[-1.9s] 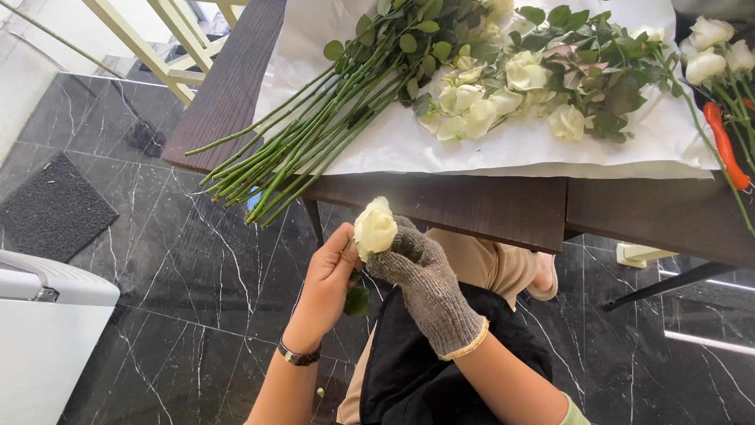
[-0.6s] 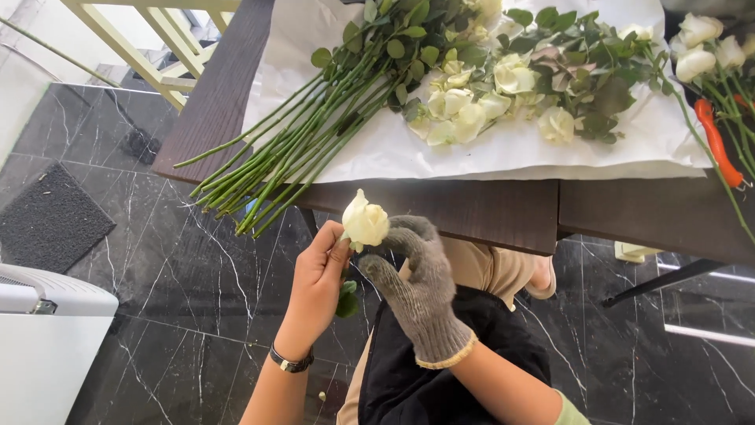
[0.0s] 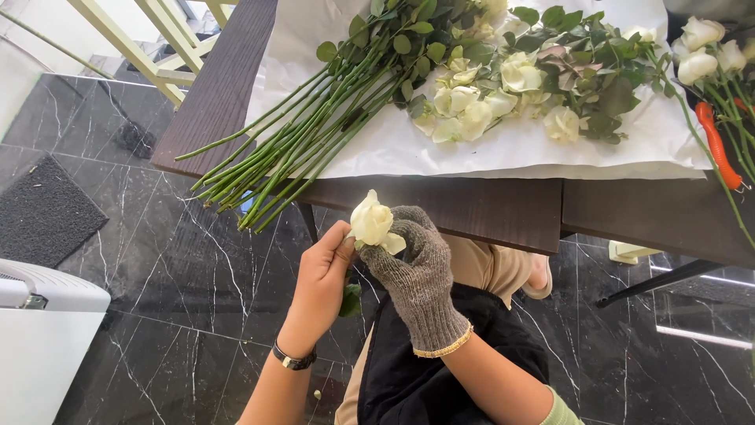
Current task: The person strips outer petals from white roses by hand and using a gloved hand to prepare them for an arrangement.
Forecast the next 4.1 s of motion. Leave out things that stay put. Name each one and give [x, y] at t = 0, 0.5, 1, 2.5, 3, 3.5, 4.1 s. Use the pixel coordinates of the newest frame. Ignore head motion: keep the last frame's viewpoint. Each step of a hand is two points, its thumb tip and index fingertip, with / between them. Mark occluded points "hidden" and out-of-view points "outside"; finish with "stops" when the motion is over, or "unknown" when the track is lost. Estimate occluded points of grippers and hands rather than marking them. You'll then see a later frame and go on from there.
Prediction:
white rose with long stem: [369, 227] [354, 206] [385, 200] [393, 225] [401, 231] [375, 210] [399, 218]
left hand: [347, 235]/[365, 255] [336, 218]/[357, 226] [364, 214]/[369, 236] [369, 235]/[380, 238] [378, 234]/[385, 252] [354, 222]/[365, 236] [371, 223]/[389, 242]
right hand: [357, 242]/[372, 229] [517, 120]/[517, 127] [385, 221]/[384, 202] [401, 242]/[428, 218] [409, 261]/[429, 250] [557, 177]/[592, 165] [419, 230]/[441, 224]

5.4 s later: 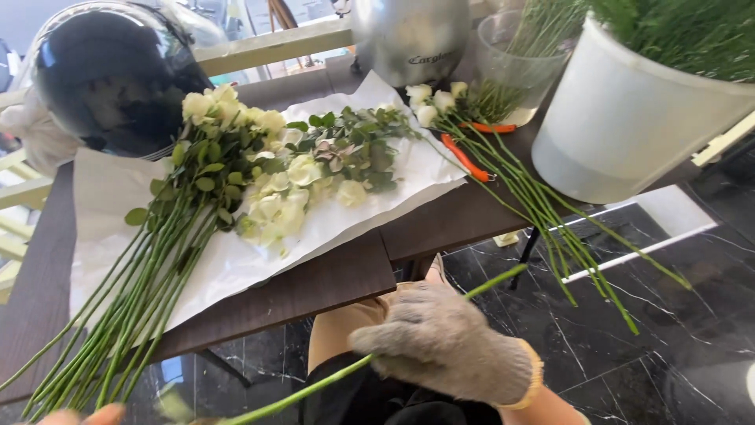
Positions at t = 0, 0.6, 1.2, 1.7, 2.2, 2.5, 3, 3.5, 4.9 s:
white rose with long stem: [319, 385] [515, 169] hidden hidden hidden hidden hidden hidden hidden
large white rose with long stem: hidden hidden hidden hidden hidden [237, 201] [326, 206] [322, 199] [327, 214]
left hand: outside [212, 291]/[204, 283] [177, 290]/[168, 283] unknown
right hand: [370, 355]/[353, 343] [517, 187]/[528, 163] [504, 256]/[510, 233] [505, 266]/[503, 252] [494, 287]/[492, 271] [468, 304]/[465, 285] [322, 262]/[326, 229] [344, 254]/[349, 241] [341, 234]/[338, 223]

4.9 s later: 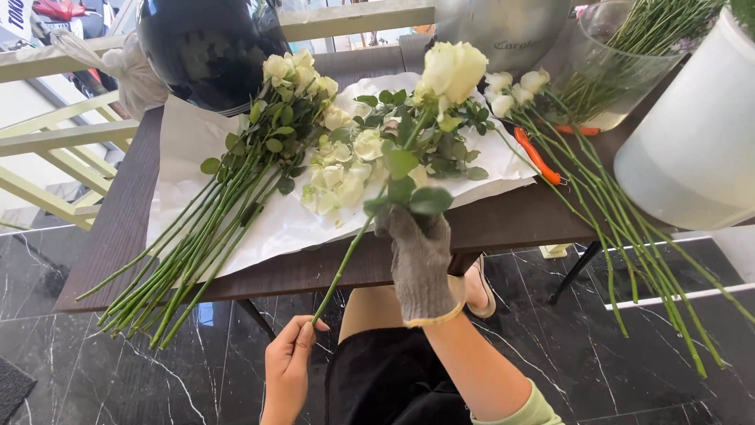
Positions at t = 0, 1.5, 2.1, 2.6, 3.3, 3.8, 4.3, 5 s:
large white rose with long stem: [385, 191] [368, 203] [347, 270] [352, 282] [325, 271] [328, 262] [328, 230] [315, 237]
left hand: [308, 326]/[327, 334] [293, 364]/[303, 363] [325, 325]/[318, 304] [343, 304]/[344, 293] [309, 284]/[320, 299] [313, 276]/[329, 280] [312, 245]/[324, 247] [304, 257]/[316, 259]
right hand: [399, 213]/[396, 202] [417, 173]/[464, 117] [347, 279]/[350, 242] [355, 287]/[373, 274] [483, 216]/[461, 230] [339, 263]/[334, 250] [332, 236]/[335, 238] [375, 190]/[384, 158]

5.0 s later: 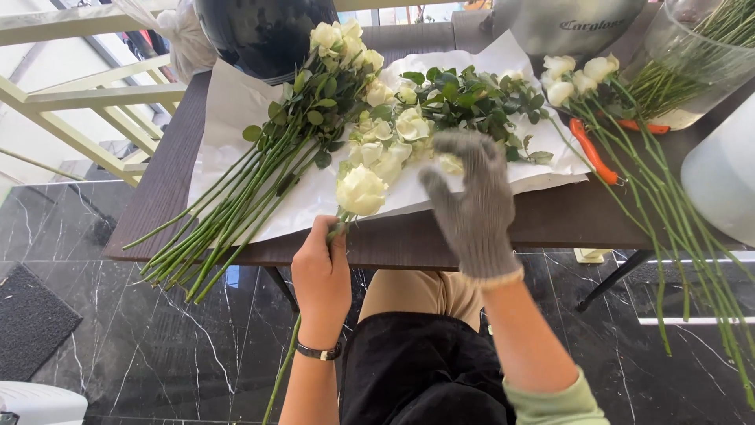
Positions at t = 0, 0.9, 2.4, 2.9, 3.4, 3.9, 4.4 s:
large white rose with long stem: [348, 213] [336, 235] [335, 250] [357, 259] [334, 259] [358, 258] [361, 261]
left hand: [335, 232]/[347, 235] [329, 247]/[337, 248] [339, 263]/[335, 259] [353, 272]/[354, 264] [331, 269]/[328, 263] [349, 264]/[353, 262] [341, 267]/[349, 265]
right hand: [416, 170]/[429, 137] [464, 149]/[478, 146] [400, 227]/[404, 210] [362, 278]/[369, 276] [403, 199]/[423, 169] [357, 242]/[375, 238] [415, 153]/[430, 145]

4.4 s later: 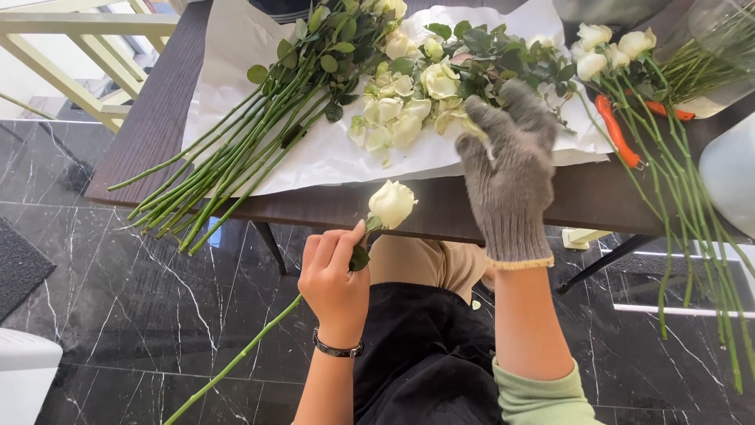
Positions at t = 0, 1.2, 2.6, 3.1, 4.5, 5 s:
large white rose with long stem: [374, 226] [368, 232] [401, 222] [688, 167] hidden hidden
wilted yellowish rose with long stem: hidden hidden hidden hidden [423, 166] [419, 201]
left hand: [352, 231]/[362, 229] [371, 235]/[366, 232] [209, 91]/[190, 76] [291, 154]/[274, 137] [347, 280]/[346, 287] [363, 266]/[371, 264]
right hand: [451, 112]/[468, 104] [407, 249]/[442, 252] [477, 283]/[479, 249] [703, 249]/[706, 218] [504, 154]/[488, 117] [429, 211]/[431, 204]

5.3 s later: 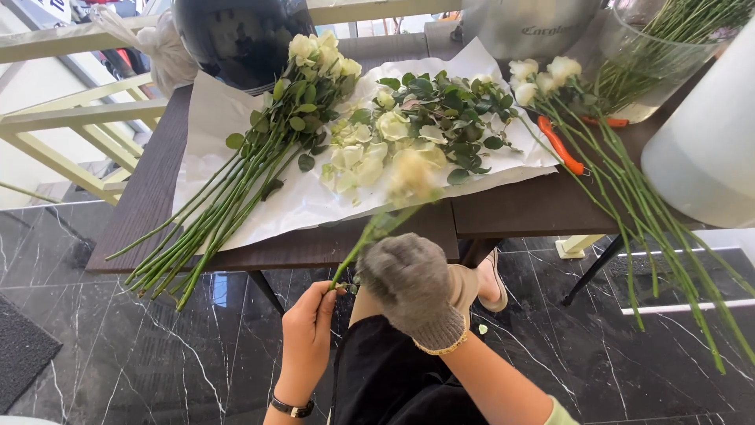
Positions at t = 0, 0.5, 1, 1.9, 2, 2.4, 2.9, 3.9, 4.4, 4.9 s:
wilted yellowish rose with long stem: [367, 236] [328, 220] [371, 246] [356, 274] [359, 279] [352, 274] [335, 246] [365, 64] [386, 65] [384, 66]
left hand: [331, 293]/[343, 292] [307, 297]/[327, 304] [339, 303]/[343, 294] [348, 280]/[348, 282] [353, 284]/[352, 284] [350, 285]/[342, 293] [336, 257]/[335, 263] [361, 74]/[354, 79] [379, 77]/[371, 83] [372, 83]/[368, 84]
right hand: [359, 263]/[360, 260] [414, 171]/[413, 112] [367, 256]/[371, 245] [364, 287]/[376, 266] [364, 293]/[378, 277] [378, 301]/[401, 285] [328, 252]/[344, 237] [387, 82]/[393, 65] [390, 72]/[399, 80] [394, 70]/[407, 56]

